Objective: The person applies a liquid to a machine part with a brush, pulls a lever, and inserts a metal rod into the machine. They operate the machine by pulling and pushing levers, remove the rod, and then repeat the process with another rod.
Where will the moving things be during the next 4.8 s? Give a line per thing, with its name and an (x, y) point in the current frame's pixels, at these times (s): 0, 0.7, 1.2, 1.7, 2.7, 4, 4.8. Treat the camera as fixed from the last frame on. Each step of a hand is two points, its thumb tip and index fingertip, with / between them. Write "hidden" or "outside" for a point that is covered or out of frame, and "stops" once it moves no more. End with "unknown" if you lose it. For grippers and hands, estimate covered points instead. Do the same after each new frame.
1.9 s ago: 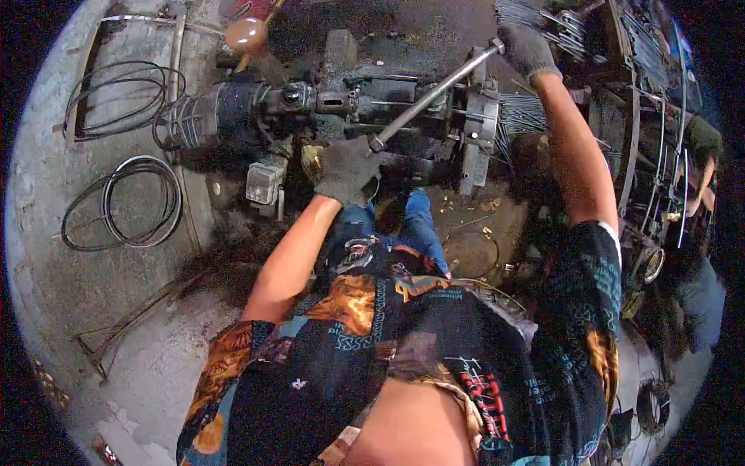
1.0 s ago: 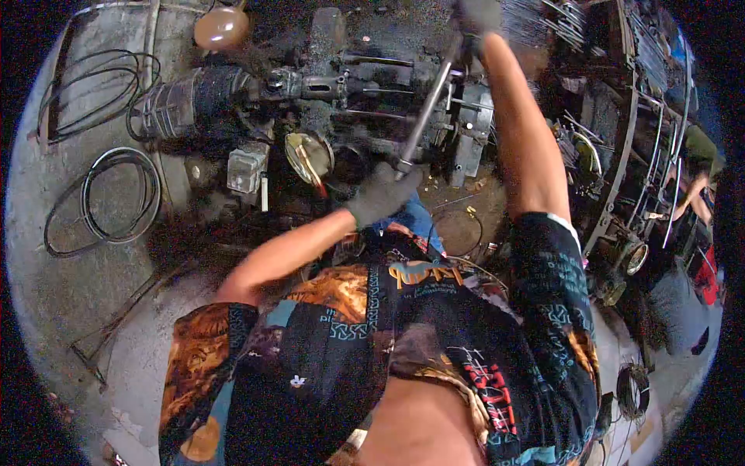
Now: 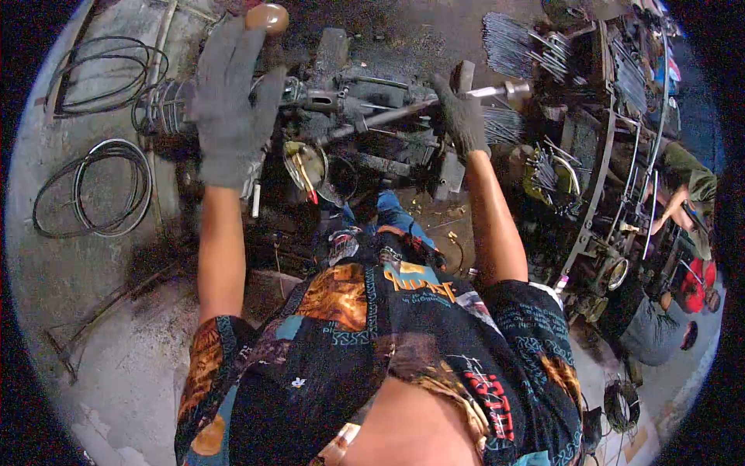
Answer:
long steel crank handle bar with nuts: (419, 107) (438, 114) (447, 103) (428, 89) (443, 103) stops
gear lever with round brown knob: (267, 20) (281, 11) (284, 6) (277, 9) (266, 8) outside outside
left hand: (277, 67)/(263, 29) (294, 24)/outside (297, 21)/outside (288, 25)/outside (287, 4)/outside outside outside
right hand: (430, 90)/(443, 82) (415, 121)/(411, 104) (451, 104)/(448, 81) (424, 97)/(432, 93) (488, 147)/(487, 140) (448, 190)/(448, 187) (542, 158)/(545, 162)

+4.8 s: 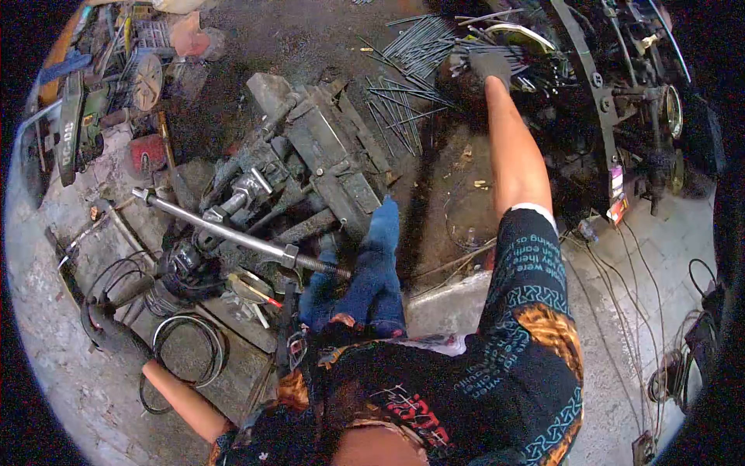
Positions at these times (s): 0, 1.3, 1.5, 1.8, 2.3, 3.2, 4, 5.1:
long steel crank handle bar with nuts: (233, 234) (233, 234) (233, 234) (233, 234) (233, 234) (220, 215) (208, 197) (231, 195)
gear lever with round brown knob: (99, 312) (99, 300) (102, 300) (103, 301) (104, 299) (94, 311) (96, 320) (98, 295)
thin metal rod: hidden (323, 154) (320, 153) (318, 142) (310, 148) (295, 160) stops
left hand: (92, 307)/(88, 299) (95, 290)/(93, 284) (97, 288)/(93, 283) (97, 290)/(95, 285) (99, 290)/(96, 286) (94, 316)/(92, 301) (98, 324)/(96, 308) (96, 295)/(102, 287)
right hand: (473, 52)/(485, 51) (364, 151)/(377, 134) (353, 145)/(364, 130) (345, 132)/(346, 118) (295, 165)/(290, 157) (315, 298)/(323, 267) (264, 226)/(283, 197) (265, 248)/(278, 239)

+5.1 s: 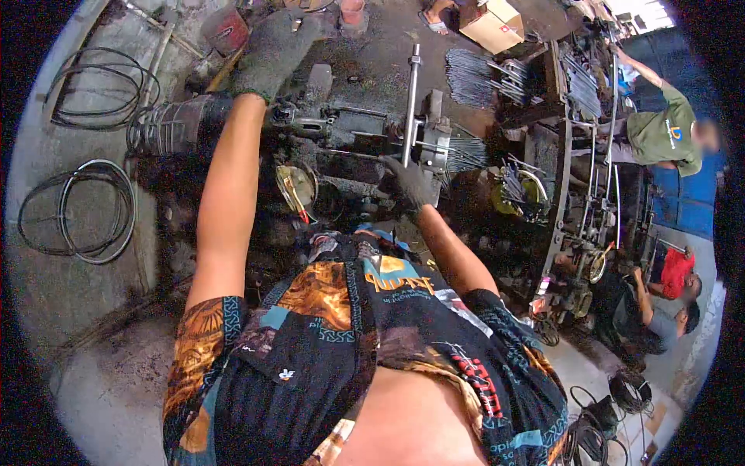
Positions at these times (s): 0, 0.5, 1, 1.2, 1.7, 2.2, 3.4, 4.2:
gear lever with round brown knob: (296, 26) (311, 24) (283, 28) (282, 26) (262, 27) (253, 40) hidden hidden
thin metal rod: (430, 146) (430, 146) (430, 146) (430, 146) (436, 145) (443, 145) (385, 131) (385, 131)
left hand: (312, 23)/(302, 30) (335, 25)/(322, 26) (300, 24)/(294, 18) (298, 29)/(291, 21) (267, 42)/(268, 33) (272, 38)/(264, 29) (281, 28)/(283, 31) (271, 32)/(277, 37)
right hand: (386, 165)/(387, 170) (372, 158)/(369, 164) (393, 151)/(398, 145) (446, 98)/(453, 88) (413, 135)/(429, 116) (407, 138)/(428, 128) (315, 157)/(329, 145) (308, 203)/(312, 195)

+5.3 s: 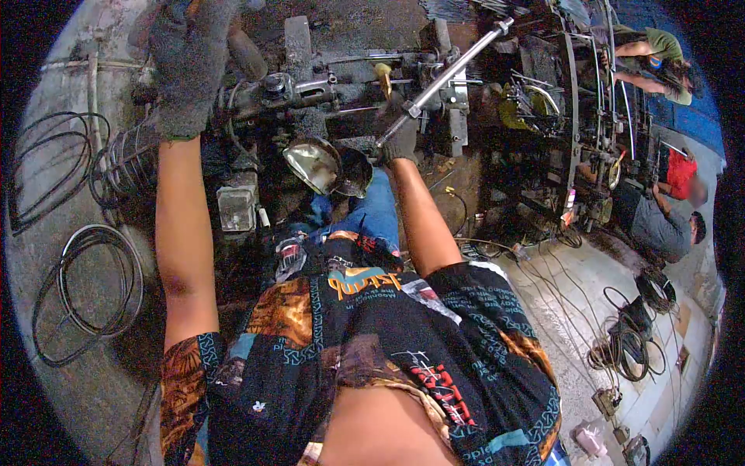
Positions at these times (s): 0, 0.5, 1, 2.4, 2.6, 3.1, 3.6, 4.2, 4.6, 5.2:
small brush with red-tipped handle: (387, 87) (392, 98) (393, 110) (407, 82) (404, 88) (406, 98) (407, 91) (400, 88) (371, 103) (393, 90)
right hand: (384, 102)/(388, 108) (393, 116)/(392, 120) (390, 130)/(394, 121) (402, 103)/(405, 102) (401, 111)/(404, 103) (399, 123)/(405, 106) (401, 114)/(406, 109) (400, 111)/(402, 115) (372, 114)/(375, 114) (390, 114)/(395, 105)

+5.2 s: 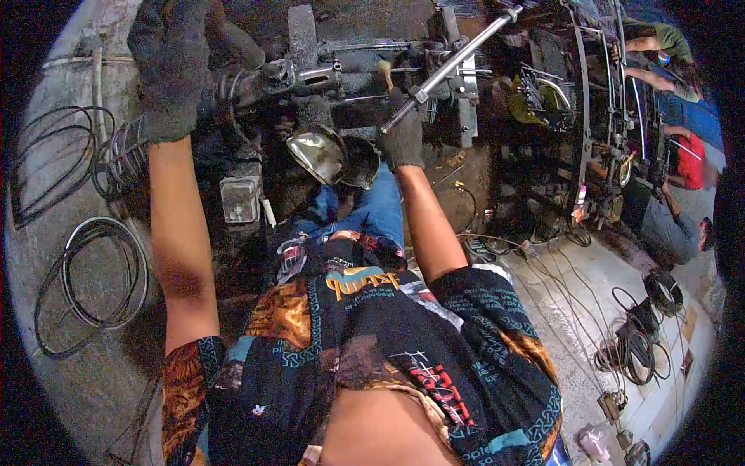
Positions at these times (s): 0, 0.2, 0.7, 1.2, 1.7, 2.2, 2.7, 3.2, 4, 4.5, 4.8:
gear lever with round brown knob: (169, 10) (169, 9) (167, 9) (167, 11) (183, 11) (223, 4) (223, 4) (223, 4) (232, 6) stops
small brush with red-tipped handle: (389, 80) (404, 75) (406, 93) (408, 78) (327, 145) (326, 159) stops
white switch handle: (269, 213) (269, 213) (269, 213) (269, 213) (269, 213) (269, 213) (275, 202) (268, 190) stops
left hand: outside outside outside outside outside (218, 130)/(211, 120) (288, 201)/(283, 204) (313, 190)/(302, 189) outside outside outside
right hand: (387, 104)/(392, 96) (397, 102)/(400, 93) (398, 119)/(404, 102) (393, 108)/(402, 97) (337, 165)/(334, 152) (402, 156)/(404, 147) (452, 79)/(453, 72) (445, 73)/(445, 65) (422, 71)/(429, 61) (415, 72)/(419, 63) (413, 69)/(416, 58)

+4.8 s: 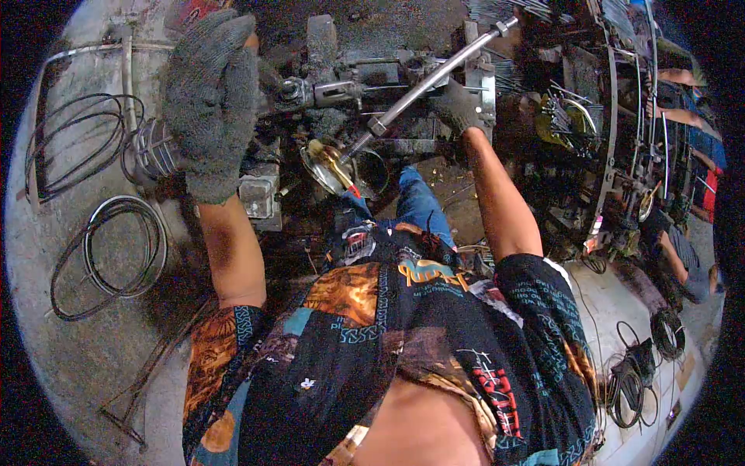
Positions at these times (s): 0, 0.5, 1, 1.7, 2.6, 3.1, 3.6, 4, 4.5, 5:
gear lever with round brown knob: (225, 44) (228, 46) (221, 69) (209, 71) (199, 79) (198, 80) (196, 78) (198, 78) (201, 77) (205, 73)
left hand: (245, 44)/(248, 27) (245, 35)/(251, 24) (229, 56)/(233, 44) (218, 70)/(219, 52) (203, 81)/(208, 64) (203, 85)/(202, 70) (198, 81)/(201, 68) (202, 78)/(203, 65) (206, 80)/(208, 65) (211, 70)/(211, 57)
right hand: (425, 93)/(431, 79) (411, 93)/(417, 78) (405, 99)/(411, 87) (405, 102)/(407, 86) (394, 103)/(398, 84) (391, 103)/(400, 85) (389, 103)/(397, 83) (396, 99)/(405, 84) (391, 107)/(409, 84) (413, 104)/(418, 82)

